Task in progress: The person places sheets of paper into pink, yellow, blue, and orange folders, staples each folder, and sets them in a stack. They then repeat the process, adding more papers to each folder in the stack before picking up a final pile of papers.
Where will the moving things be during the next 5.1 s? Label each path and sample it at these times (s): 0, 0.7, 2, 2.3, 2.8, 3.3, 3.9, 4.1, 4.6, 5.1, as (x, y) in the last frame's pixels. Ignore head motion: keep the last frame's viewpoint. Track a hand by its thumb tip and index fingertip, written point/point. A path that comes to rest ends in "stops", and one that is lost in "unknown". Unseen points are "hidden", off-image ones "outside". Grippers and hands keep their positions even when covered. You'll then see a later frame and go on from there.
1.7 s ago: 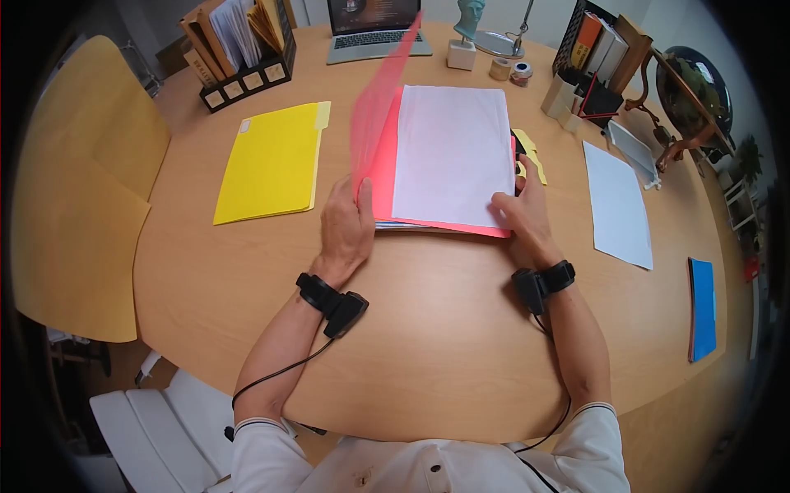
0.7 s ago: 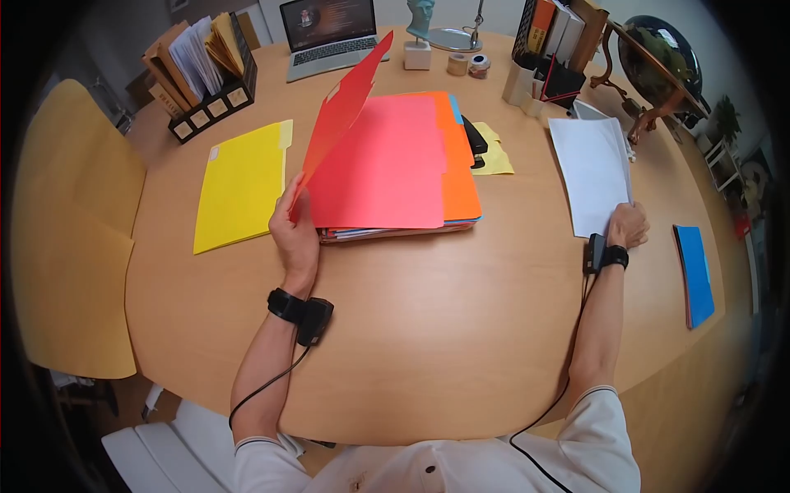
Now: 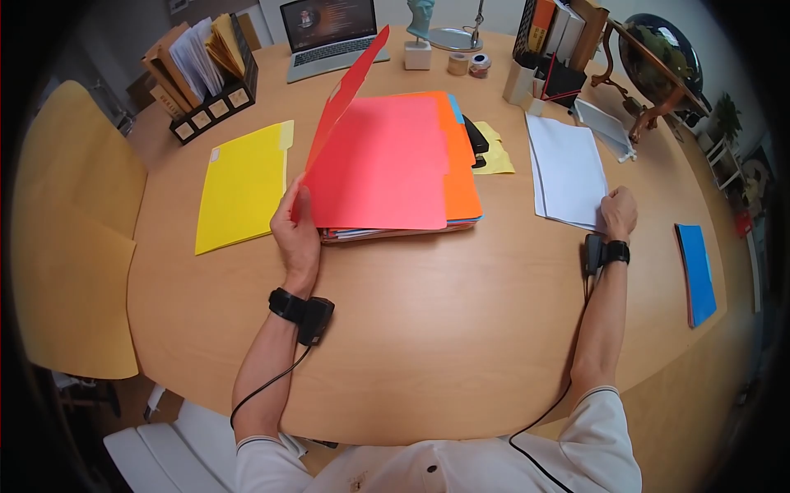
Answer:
pink-red folder with white label: (368, 158) (368, 154) (384, 152) (392, 151) (293, 134) (250, 181) stops
orange folder: (459, 173) (459, 173) (459, 173) (459, 173) (459, 173) (459, 173) (459, 173) (424, 156) (415, 147) (348, 145)
white paper sheets: hidden hidden hidden hidden hidden hidden hidden hidden (434, 203) (410, 156)
left hand: (305, 189)/(306, 176) (313, 192)/(310, 174) (330, 205)/(319, 176) (331, 204)/(317, 180) (239, 186)/(230, 175) (196, 216)/(190, 213) (386, 229)/(352, 178) (391, 236)/(351, 176) (378, 218)/(347, 175) (335, 196)/(339, 206)
right hand: (612, 201)/(612, 199) (564, 149)/(562, 134) (544, 166)/(558, 157) unknown

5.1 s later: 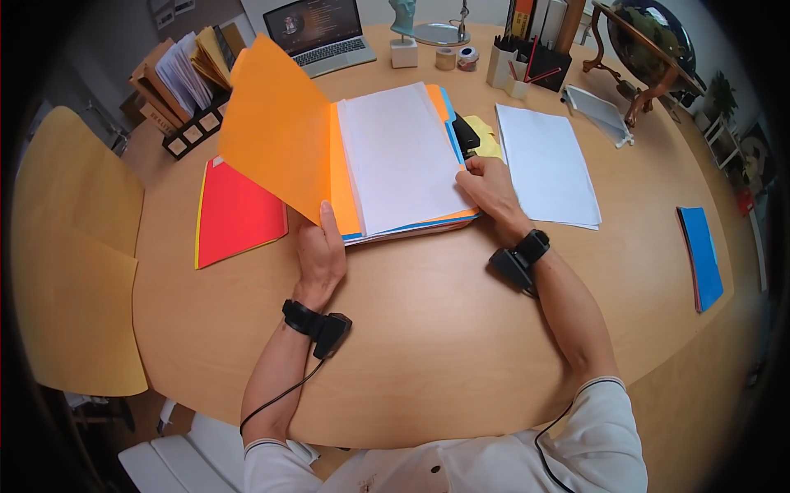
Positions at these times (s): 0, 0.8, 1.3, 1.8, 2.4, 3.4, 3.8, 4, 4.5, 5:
orange folder: (327, 154) (344, 159) (354, 155) (354, 155) (358, 154) (390, 161) (351, 165) (312, 170) (243, 191) (240, 197)
white paper sheets: (401, 157) (443, 140) (538, 135) (548, 161) (560, 152) (580, 161) stops
left hand: (326, 203)/(332, 212) (321, 205)/(324, 200) (319, 203)/(324, 199) (315, 200)/(323, 198) (319, 201)/(326, 197) (323, 201)/(319, 184) (277, 213)/(286, 185) (231, 210)/(239, 188) (202, 236)/(198, 229) (416, 228)/(425, 230)
right hand: (456, 176)/(464, 179) (512, 144)/(512, 156) (589, 168)/(589, 179) (574, 177)/(594, 174) (522, 169)/(530, 145) (481, 85)/(484, 92) (489, 95)/(490, 100) (497, 93)/(497, 97) (499, 89)/(497, 94) (488, 43)/(481, 49)

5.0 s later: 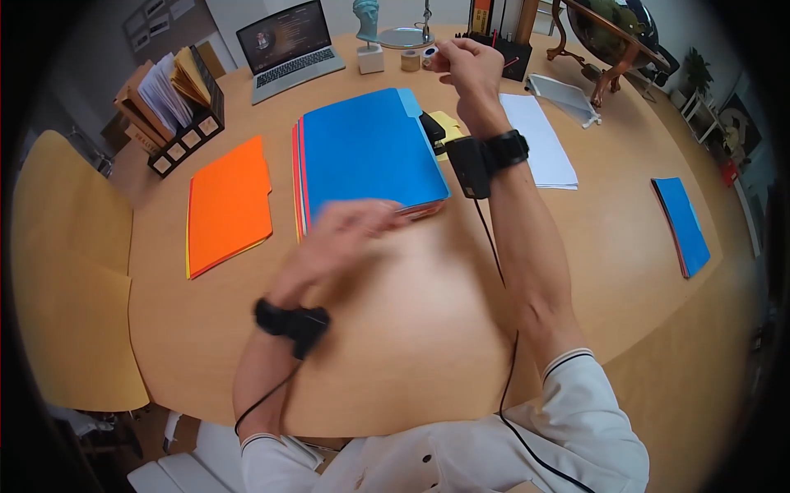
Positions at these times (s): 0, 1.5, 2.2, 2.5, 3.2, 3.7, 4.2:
left hand: (383, 213)/(394, 216) (524, 290)/(513, 309) (540, 347)/(530, 346) (545, 341)/(542, 345) (602, 423)/(598, 420) (635, 442)/(631, 438) (607, 450)/(602, 436)
right hand: (440, 43)/(434, 48) (449, 51)/(441, 56) (441, 39)/(436, 40) (436, 25)/(430, 27) (436, 80)/(433, 81) (386, 96)/(382, 99) (363, 121)/(360, 122)

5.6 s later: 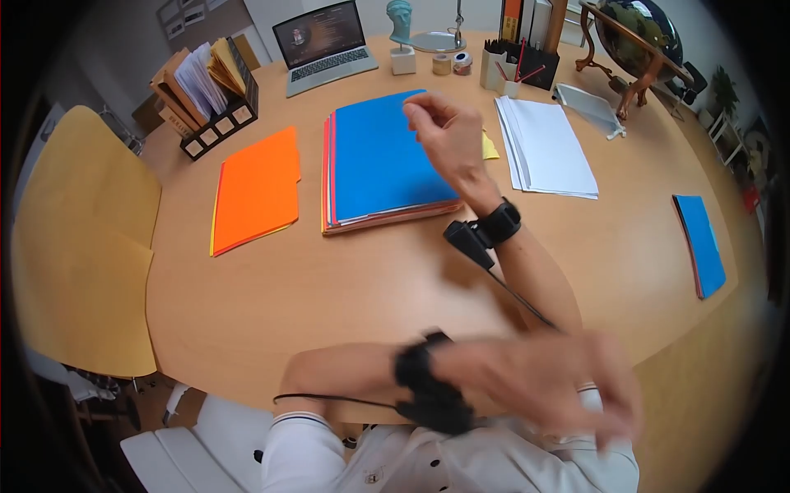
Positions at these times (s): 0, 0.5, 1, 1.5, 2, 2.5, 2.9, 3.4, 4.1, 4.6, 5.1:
blue folder with light blue interior: (388, 158) (388, 158) (374, 154) (401, 142) (338, 135) (307, 155) (284, 168) (318, 144) (338, 138) (359, 136) (377, 134)
white paper sheets: hidden hidden hidden (406, 205) (406, 205) (375, 154) (376, 156) (418, 115) (531, 126) (532, 139) (535, 139)
left hand: (616, 424)/(613, 428) (318, 154)/(324, 157) (330, 166)/(330, 166) (367, 196)/(338, 163) (331, 177)/(331, 173) (311, 180)/(326, 201) (314, 180)/(323, 203) (297, 179)/(316, 211) (308, 186)/(315, 195) (308, 185)/(309, 184) (311, 193)/(312, 170)
right hand: (412, 107)/(408, 109) (473, 143)/(471, 152) (458, 165)/(453, 156) (447, 159)/(454, 156) (432, 167)/(453, 152) (421, 184)/(450, 169) (432, 178)/(450, 182) (496, 136)/(497, 140) (581, 151)/(583, 159) (578, 167)/(581, 165) (501, 164)/(511, 144)

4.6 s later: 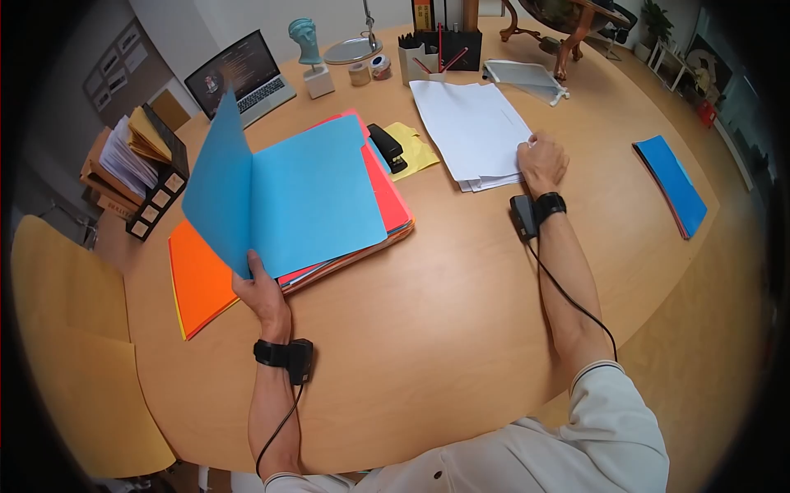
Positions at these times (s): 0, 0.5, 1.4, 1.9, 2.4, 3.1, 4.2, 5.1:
blue folder with light blue interior: (278, 195) (297, 188) (281, 203) (202, 237) (199, 260) (194, 273) stops
plain pink-red folder: (386, 194) (386, 194) (386, 194) (386, 194) (386, 194) (329, 191) (256, 203) (265, 212)
white paper sheets: hidden hidden hidden hidden hidden hidden (331, 192) (346, 173)
left hand: (249, 251)/(251, 248) (255, 258)/(249, 234) (256, 246)/(246, 236) (179, 280)/(173, 279) (173, 305)/(165, 304) (346, 262)/(299, 226) (266, 250)/(278, 252) (268, 249)/(278, 246)
right hand: (528, 147)/(531, 143) (444, 168)/(450, 142) (417, 164)/(425, 164) (389, 208)/(392, 174) (396, 193)/(394, 174) (401, 191)/(395, 174) (409, 187)/(405, 160) (426, 158)/(434, 168)

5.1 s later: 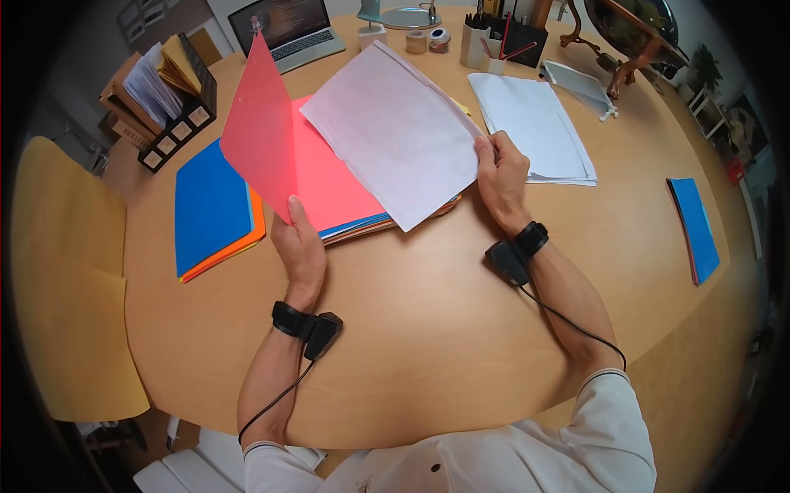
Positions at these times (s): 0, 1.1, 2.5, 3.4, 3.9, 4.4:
plain pink-red folder: (296, 158) (331, 148) (360, 145) (303, 138) (246, 169) (222, 195)
white paper sheets: (395, 133) (531, 126) stops
left hand: (294, 196)/(304, 196) (293, 196)/(302, 195) (317, 204)/(298, 179) (247, 190)/(236, 180) (190, 215)/(192, 212) (164, 234)/(162, 237)
right hand: (480, 138)/(485, 150) (566, 152)/(566, 138) (439, 163)/(433, 155) (439, 166)/(435, 154) (437, 166)/(437, 151) (455, 154)/(448, 141)

